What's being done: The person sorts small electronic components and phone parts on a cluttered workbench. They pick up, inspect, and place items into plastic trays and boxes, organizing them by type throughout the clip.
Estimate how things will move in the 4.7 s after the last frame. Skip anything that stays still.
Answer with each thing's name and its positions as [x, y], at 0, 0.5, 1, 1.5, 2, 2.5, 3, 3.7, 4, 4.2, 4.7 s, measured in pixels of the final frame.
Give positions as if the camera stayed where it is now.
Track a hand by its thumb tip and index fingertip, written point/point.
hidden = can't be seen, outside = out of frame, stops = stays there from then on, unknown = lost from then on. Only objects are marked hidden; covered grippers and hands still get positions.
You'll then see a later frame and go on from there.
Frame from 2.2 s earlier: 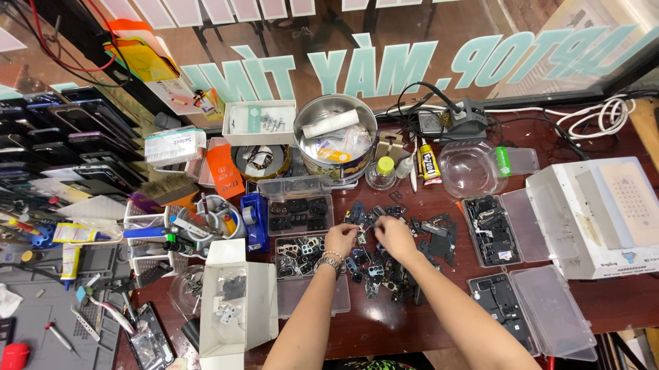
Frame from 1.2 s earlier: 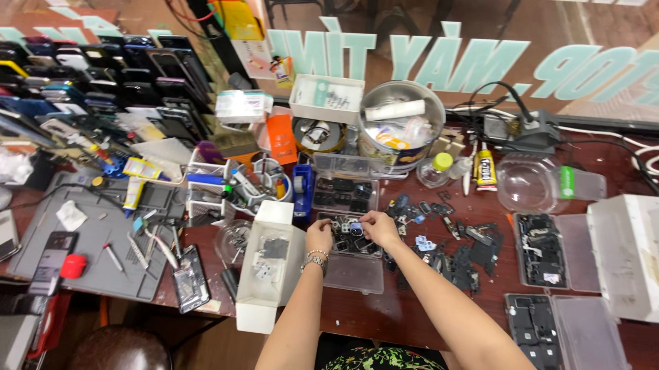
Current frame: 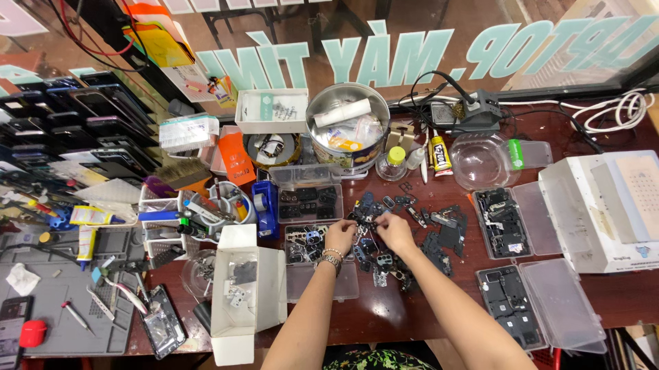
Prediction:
small black camera bracket: [368, 219] [365, 221] [332, 233] hidden hidden hidden hidden hidden hidden hidden hidden
silver-edged camera lens frame: hidden hidden hidden hidden hidden hidden hidden [389, 230] [387, 225] [382, 222] [360, 222]
left hand: [352, 226]/[355, 225] [362, 228]/[362, 225] [326, 236]/[324, 234] [371, 224]/[369, 222] [401, 233]/[401, 231] [391, 236]/[391, 233] [386, 274]/[385, 248] [389, 242]/[386, 237] [384, 230]/[382, 225] [376, 227]/[376, 222] [362, 230]/[357, 223]
right hand: [376, 229]/[378, 222] [374, 224]/[371, 217] [341, 237]/[338, 229] [424, 222]/[427, 213] [431, 240]/[433, 229] [430, 249]/[426, 233] [411, 255]/[408, 242] [393, 236]/[392, 230] [400, 225]/[393, 218] [400, 221]/[393, 215] [383, 222]/[375, 216]

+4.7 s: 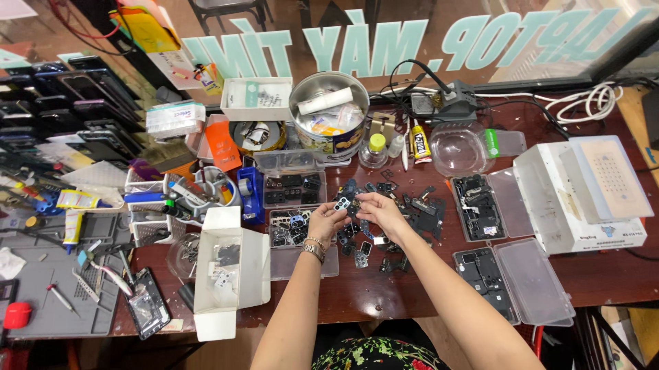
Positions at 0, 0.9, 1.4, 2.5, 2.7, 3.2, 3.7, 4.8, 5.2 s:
silver-edged camera lens frame: [343, 203] [292, 217] hidden hidden hidden hidden hidden hidden hidden
small black lens cover: hidden hidden hidden hidden hidden [351, 232] [331, 203] hidden hidden
left hand: [344, 211]/[340, 205] [286, 228]/[284, 225] [301, 219]/[297, 216] [342, 228]/[339, 224] [337, 220]/[334, 220] [336, 215]/[335, 212] [325, 204]/[325, 203] [307, 209]/[306, 207] [359, 261]/[355, 243]
right hand: [363, 203]/[356, 198] [314, 219]/[315, 213] [335, 209]/[336, 202] [352, 228]/[352, 223] [358, 245]/[359, 232] [353, 238]/[355, 231] [337, 201]/[332, 199] [336, 214]/[335, 207] [373, 253]/[369, 226]

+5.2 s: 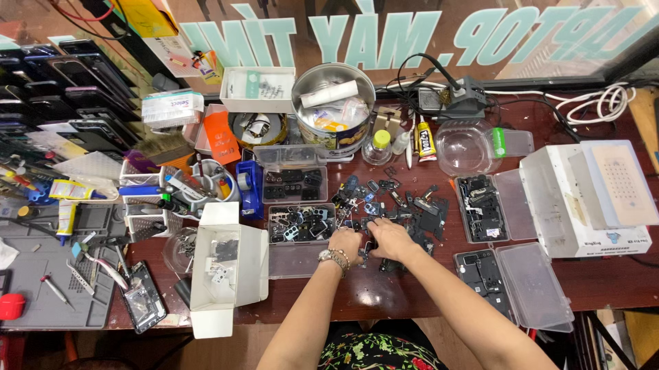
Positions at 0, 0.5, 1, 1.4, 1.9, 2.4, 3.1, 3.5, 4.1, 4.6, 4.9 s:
dark camera lens frame: hidden [371, 211] [353, 206] [329, 206] [282, 217] [283, 211] hidden hidden hidden hidden hidden
small blue camera bezel: hidden hidden hidden hidden hidden hidden [370, 197] [360, 199] [337, 208] hidden hidden
left hand: [359, 262]/[355, 244] [359, 240]/[357, 231] [349, 220]/[349, 204] [324, 213]/[326, 205] [268, 224]/[265, 221] [277, 214]/[271, 206] [357, 211]/[356, 207] [355, 203]/[354, 201] [312, 212]/[312, 209] [315, 229]/[315, 228] [321, 221]/[322, 221]
right hand: [374, 255]/[371, 228] [370, 224]/[373, 221] [360, 212]/[357, 213] [336, 209]/[335, 206] [291, 222]/[287, 213] [291, 217]/[286, 207] [373, 212]/[380, 201] [363, 207]/[365, 202] [340, 206]/[339, 201] [334, 207]/[332, 199] [350, 229]/[355, 220]

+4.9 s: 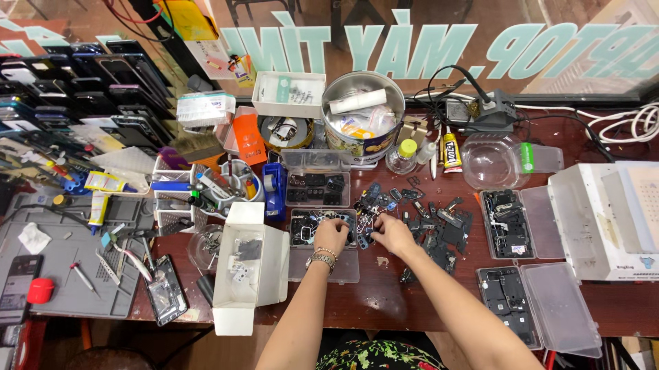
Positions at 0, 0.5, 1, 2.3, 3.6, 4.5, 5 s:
thin white antenna cable: hidden [378, 221] [401, 225] [425, 210] [426, 213] stops
left hand: [345, 226]/[346, 226] [358, 222]/[358, 222] [392, 218]/[389, 225] [404, 216]/[394, 217] [406, 222]/[400, 221] [415, 215]/[405, 211] [407, 213]/[400, 211]
right hand: [374, 237]/[379, 227] [387, 234]/[389, 222] [408, 246]/[404, 244] [427, 221]/[431, 225] [425, 224]/[426, 225] [428, 223]/[428, 225] [431, 221]/[429, 224]

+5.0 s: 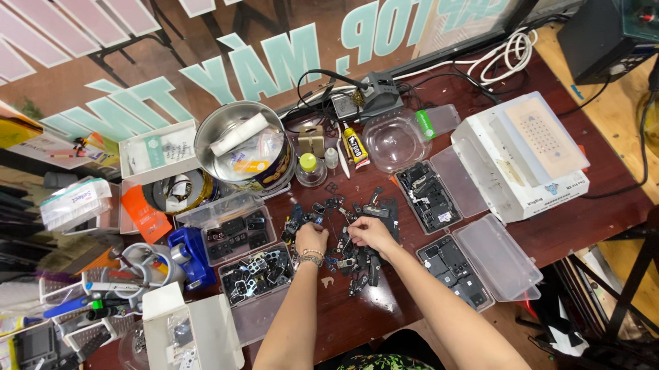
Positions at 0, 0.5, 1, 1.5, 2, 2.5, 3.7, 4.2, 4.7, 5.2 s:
thin white antenna cable: [347, 221] [342, 223] [344, 217] [346, 223] [341, 212] [377, 211] hidden hidden hidden hidden
large flat black phone cover plate: [387, 217] [387, 217] [387, 217] [387, 217] [387, 217] hidden [386, 215] [378, 210] [348, 213] [376, 194]
left hand: [326, 230]/[321, 229] [332, 231]/[325, 232] [336, 228]/[326, 230] [331, 224]/[324, 226] [340, 213]/[337, 210] [378, 211]/[374, 211] [378, 218]/[371, 214] [373, 213]/[369, 213] [345, 212]/[339, 213] [359, 197]/[359, 196]
right hand: [350, 229]/[350, 231] [347, 233]/[348, 235] [348, 229]/[348, 230] [351, 232]/[351, 233] [343, 220]/[341, 220] [375, 220]/[374, 223] [400, 220]/[409, 212] [394, 219]/[402, 212] [393, 215]/[401, 209] [394, 222]/[397, 220]

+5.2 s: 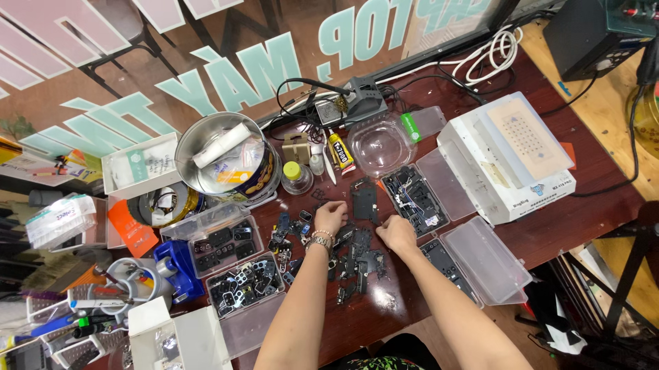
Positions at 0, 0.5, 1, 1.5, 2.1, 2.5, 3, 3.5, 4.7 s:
left hand: [344, 205]/[345, 203] [363, 226]/[363, 223] [341, 218]/[337, 212] [332, 224]/[329, 225] [303, 257]/[300, 254] [286, 271]/[283, 265] [284, 253]/[289, 256] [221, 293]/[221, 288] [258, 253]/[258, 251]
right hand: [379, 230]/[383, 227] [380, 228]/[386, 226] [406, 201]/[411, 200] [361, 237]/[368, 231] [335, 251]/[338, 238] [302, 272]/[302, 257] [287, 264]/[285, 256] [245, 288]/[242, 281] [285, 240]/[285, 226]

